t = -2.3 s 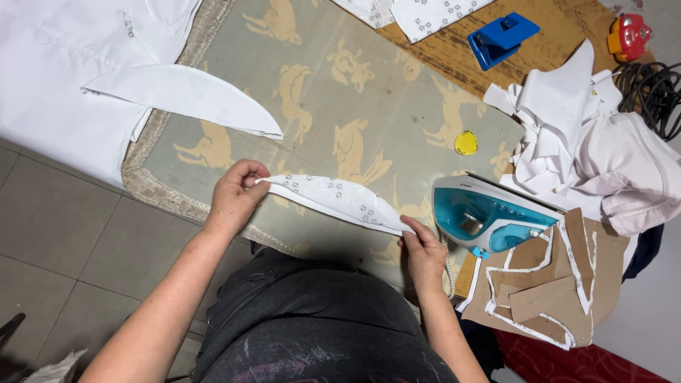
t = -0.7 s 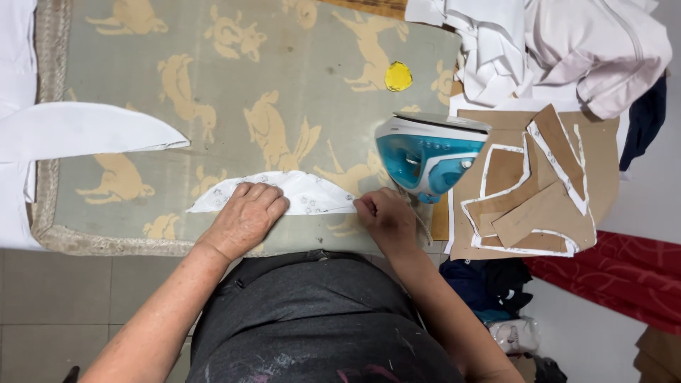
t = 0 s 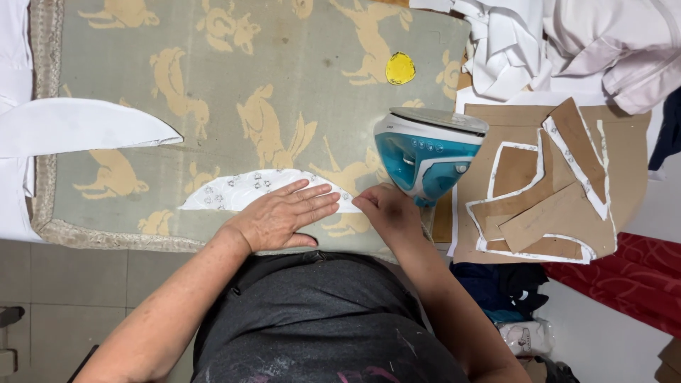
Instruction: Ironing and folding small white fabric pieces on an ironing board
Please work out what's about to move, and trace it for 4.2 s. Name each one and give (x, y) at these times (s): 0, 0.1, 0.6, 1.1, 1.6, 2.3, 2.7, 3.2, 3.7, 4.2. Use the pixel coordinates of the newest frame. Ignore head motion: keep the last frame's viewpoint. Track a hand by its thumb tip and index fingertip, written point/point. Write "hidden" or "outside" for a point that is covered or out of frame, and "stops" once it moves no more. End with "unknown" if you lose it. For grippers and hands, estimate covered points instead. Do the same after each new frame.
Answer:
teal and white steam iron: (428, 152) (428, 152) (428, 152) (428, 152) (428, 152) (428, 152) (428, 152) (428, 152) (402, 170) (388, 204)
left hand: (319, 247)/(339, 206) (320, 251)/(340, 207) (318, 219)/(331, 188) (318, 220)/(328, 205) (326, 218)/(324, 212) (333, 209)/(331, 204) (332, 209)/(330, 205) (335, 229)/(331, 213) (333, 230)/(330, 216) (334, 224)/(329, 215)
right hand: (355, 197)/(357, 198) (353, 197)/(358, 200) (337, 214)/(337, 211) (358, 202)/(363, 205) (355, 212)/(355, 207) (352, 203)/(359, 202) (351, 211)/(346, 205) (395, 218)/(399, 212) (403, 209)/(430, 187) (360, 217)/(386, 197)

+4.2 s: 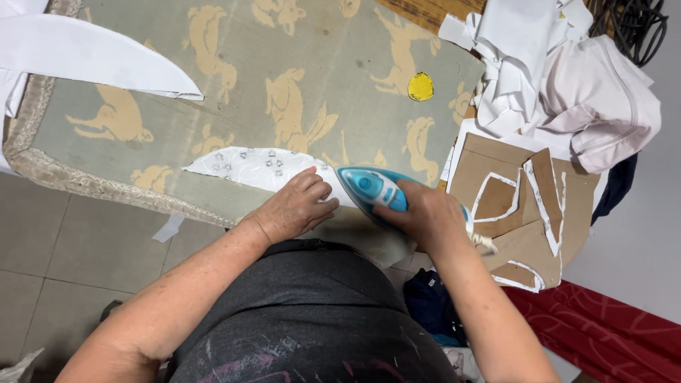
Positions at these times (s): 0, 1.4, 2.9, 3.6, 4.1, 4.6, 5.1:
teal and white steam iron: (399, 202) (378, 193) (348, 170) (352, 168) (347, 172) (361, 181) (351, 170)
left hand: (339, 214)/(335, 204) (286, 173)/(299, 166) (260, 159)/(249, 153) (270, 148)/(262, 148) (275, 154)/(257, 154) (272, 158)/(269, 156) (271, 148)/(266, 155)
right hand: (375, 208)/(399, 195) (355, 197)/(374, 188) (325, 183)/(345, 158) (328, 182)/(352, 171) (324, 189)/(347, 173) (344, 192)/(363, 177) (330, 180)/(357, 171)

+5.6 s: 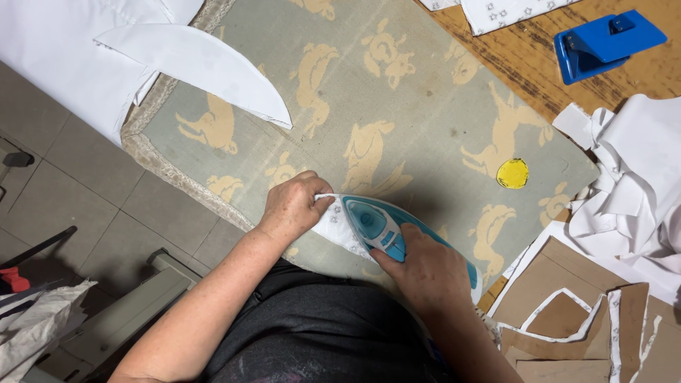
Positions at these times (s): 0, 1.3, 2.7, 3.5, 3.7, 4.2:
white crescent fabric piece with floral lining: (335, 223) (352, 226) (359, 211) (333, 230) (337, 223) (339, 211)
teal and white steam iron: (399, 242) (450, 219) (463, 243) stops
left hand: (331, 198)/(330, 196) (333, 198)/(333, 197) (348, 214)/(360, 202) (349, 219)/(364, 221) (342, 213)/(358, 209) (320, 176)/(312, 171)
right hand: (374, 249)/(405, 239) (437, 217)/(472, 210) (353, 224)/(367, 213) (347, 224)/(348, 216) (352, 220)/(354, 217) (379, 196)/(388, 189)

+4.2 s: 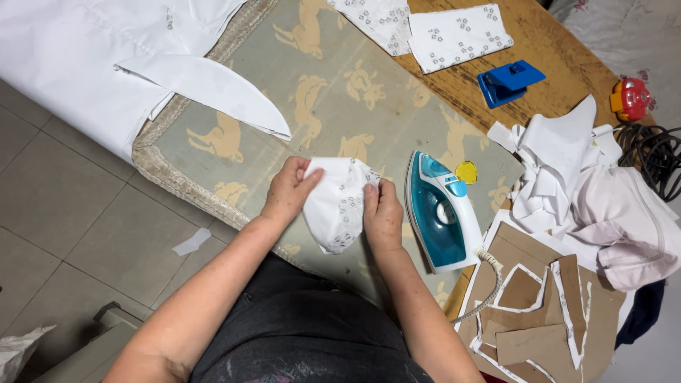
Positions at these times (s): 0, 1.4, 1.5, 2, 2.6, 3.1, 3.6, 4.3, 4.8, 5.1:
white crescent fabric piece with floral lining: (338, 202) (348, 188) (346, 189) (341, 179) (343, 181) (346, 189) (347, 188) (340, 192) (340, 191) (353, 199)
teal and white steam iron: (442, 214) (432, 227) (406, 241) (365, 205) (392, 215) (397, 239) (394, 253) (364, 242) (417, 263) (495, 197)
left hand: (323, 170)/(313, 169) (335, 199)/(313, 182) (333, 205)/(317, 189) (317, 192)/(311, 197) (333, 227)/(324, 232) (330, 237)/(324, 244) (330, 219)/(310, 222) (308, 217)/(301, 219) (316, 219)/(307, 220) (331, 208)/(333, 195)
right hand: (371, 185)/(377, 182) (434, 233)/(456, 217) (408, 249)/(423, 225) (362, 213)/(374, 192) (394, 230)/(389, 200) (400, 251)/(402, 218) (391, 270)/(396, 234) (364, 256)/(362, 223) (421, 278)/(412, 249) (500, 208)/(537, 194)

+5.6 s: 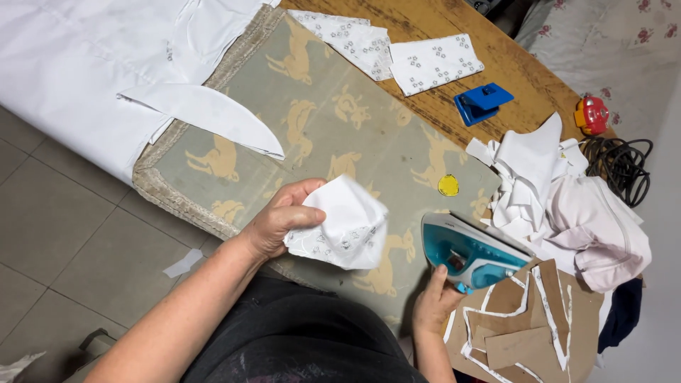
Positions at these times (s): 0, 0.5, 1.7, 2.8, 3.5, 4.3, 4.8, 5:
white crescent fabric piece with floral lining: (343, 223) (349, 240) (351, 212) (353, 228) (363, 232) (369, 240) (376, 248) (381, 248)
left hand: (321, 218)/(335, 205) (339, 226)/(350, 219) (354, 220)/(352, 208) (367, 234)/(371, 172) (351, 231)/(349, 222) (362, 239)/(360, 233) (369, 252)/(373, 238) (361, 244)/(373, 237)
right hand: (444, 268)/(467, 265) (375, 274)/(400, 237) (361, 235)/(375, 222) (357, 240)/(366, 237) (377, 243)/(381, 235) (387, 246)/(389, 231) (400, 253)/(410, 246) (403, 255)/(409, 245)

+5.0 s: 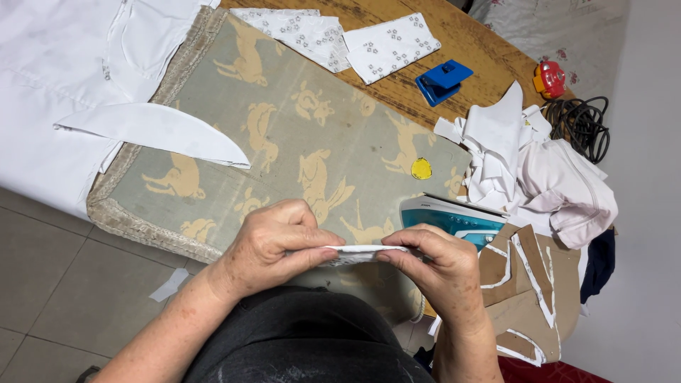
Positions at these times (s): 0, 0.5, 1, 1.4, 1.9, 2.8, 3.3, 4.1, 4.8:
white crescent fabric piece with floral lining: (355, 252) (319, 200) (305, 218) (307, 216) (301, 214) (304, 212) (303, 212) (305, 217) (295, 215)
teal and white steam iron: (452, 224) (452, 224) (452, 224) (446, 225) (434, 240) (447, 274) (427, 263) (363, 248) (307, 260)
left hand: (334, 252)/(345, 243) (325, 232)/(325, 229) (326, 275)/(337, 248) (330, 276)/(338, 249) (358, 245)/(362, 234) (374, 241)/(377, 234) (376, 234)/(372, 230) (284, 223)/(286, 212) (273, 219)/(275, 218)
right hand: (379, 255)/(385, 244) (369, 233)/(361, 224) (378, 249)/(369, 237) (416, 261)/(456, 243) (434, 250)/(452, 254) (428, 305)/(433, 271) (412, 294)/(418, 259) (384, 274)/(373, 238) (348, 261)/(335, 227)

